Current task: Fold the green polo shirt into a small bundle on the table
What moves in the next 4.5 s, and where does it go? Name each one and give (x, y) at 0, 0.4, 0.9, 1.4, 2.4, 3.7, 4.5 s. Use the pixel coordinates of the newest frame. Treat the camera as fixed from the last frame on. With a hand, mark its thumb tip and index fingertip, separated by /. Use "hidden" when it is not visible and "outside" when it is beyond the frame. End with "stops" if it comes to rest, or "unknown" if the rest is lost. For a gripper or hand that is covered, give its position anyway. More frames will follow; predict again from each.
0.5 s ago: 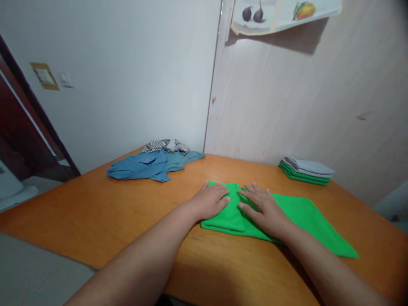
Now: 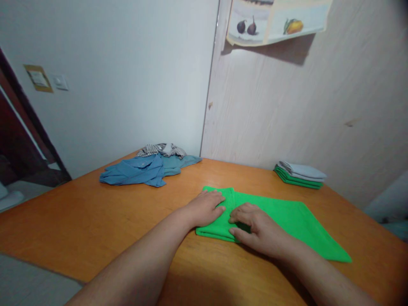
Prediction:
green polo shirt: (266, 219) (267, 219) (263, 220) (261, 220) (255, 219) stops
left hand: (226, 210)/(227, 202) (228, 214)/(227, 201) (203, 182)/(207, 181) (205, 186)/(209, 190) (196, 179)/(201, 179) (229, 204)/(232, 204) (235, 223)/(234, 204)
right hand: (233, 232)/(231, 228) (236, 237)/(236, 229) (241, 214)/(238, 206) (231, 199)/(228, 192) (221, 207)/(227, 193) (237, 241)/(234, 226) (247, 244)/(233, 235)

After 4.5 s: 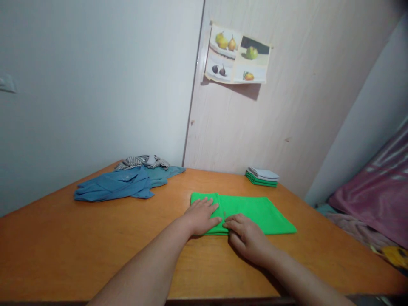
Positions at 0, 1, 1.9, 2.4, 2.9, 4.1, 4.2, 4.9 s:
left hand: (222, 220)/(219, 206) (228, 232)/(220, 206) (225, 217)/(220, 206) (228, 231)/(219, 207) stops
right hand: (233, 234)/(222, 230) (223, 189)/(224, 190) (228, 196)/(228, 196) (233, 197)/(233, 197) (240, 197)/(240, 198) (269, 211)/(276, 211) (269, 210)/(275, 210) (251, 202)/(250, 200)

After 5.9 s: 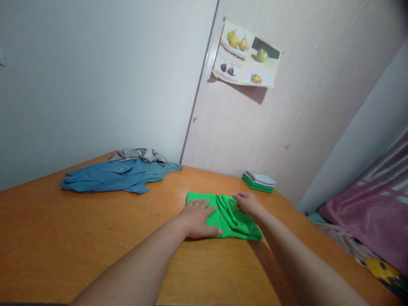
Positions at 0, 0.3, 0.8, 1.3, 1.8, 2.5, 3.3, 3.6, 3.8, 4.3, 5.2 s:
right hand: (233, 196)/(232, 202) (229, 203)/(223, 200) (221, 206)/(222, 199) (221, 204)/(220, 199) (246, 200)/(243, 204) (236, 206)/(234, 208) (227, 200)/(226, 206) (226, 200)/(224, 205) (221, 204)/(220, 198) (237, 192)/(232, 190) (257, 232)/(255, 221)

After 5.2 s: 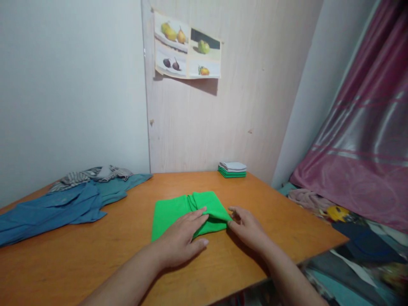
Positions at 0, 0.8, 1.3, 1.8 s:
left hand: (205, 244)/(210, 218) (207, 253)/(209, 228) (188, 207)/(189, 214) (162, 198)/(166, 202)
right hand: (230, 221)/(227, 211) (234, 224)/(230, 222) (227, 210)/(223, 210) (197, 197)/(193, 195)

